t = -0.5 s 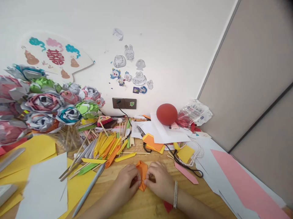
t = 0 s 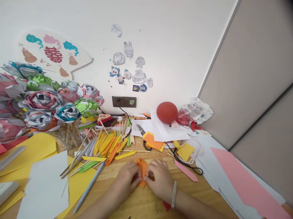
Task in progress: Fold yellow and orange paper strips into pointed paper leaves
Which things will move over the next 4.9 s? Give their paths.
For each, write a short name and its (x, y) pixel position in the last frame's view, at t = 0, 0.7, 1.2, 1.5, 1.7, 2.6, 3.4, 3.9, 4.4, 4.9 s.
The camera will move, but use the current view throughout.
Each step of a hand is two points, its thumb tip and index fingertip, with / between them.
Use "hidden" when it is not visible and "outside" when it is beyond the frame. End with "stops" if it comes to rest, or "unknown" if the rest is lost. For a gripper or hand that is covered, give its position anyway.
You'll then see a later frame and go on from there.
orange folded paper piece: (143, 172) (143, 172) (141, 171) (141, 172) (143, 170) (141, 168) (140, 167) (140, 166) (140, 168) (138, 169)
left hand: (140, 177)/(139, 181) (141, 176)/(139, 181) (138, 177)/(135, 172) (131, 169)/(136, 167) (131, 172)/(137, 171) (132, 171)/(132, 176) (132, 169)/(130, 173) (134, 173)/(136, 175) (126, 176)/(132, 179) (135, 177)/(137, 168)
right hand: (145, 177)/(148, 178) (147, 178)/(149, 172) (142, 185)/(147, 168) (145, 186)/(145, 169) (150, 178)/(148, 166) (148, 169)/(148, 171) (149, 170)/(149, 170) (147, 173)/(139, 175) (157, 171)/(149, 174) (142, 190)/(133, 185)

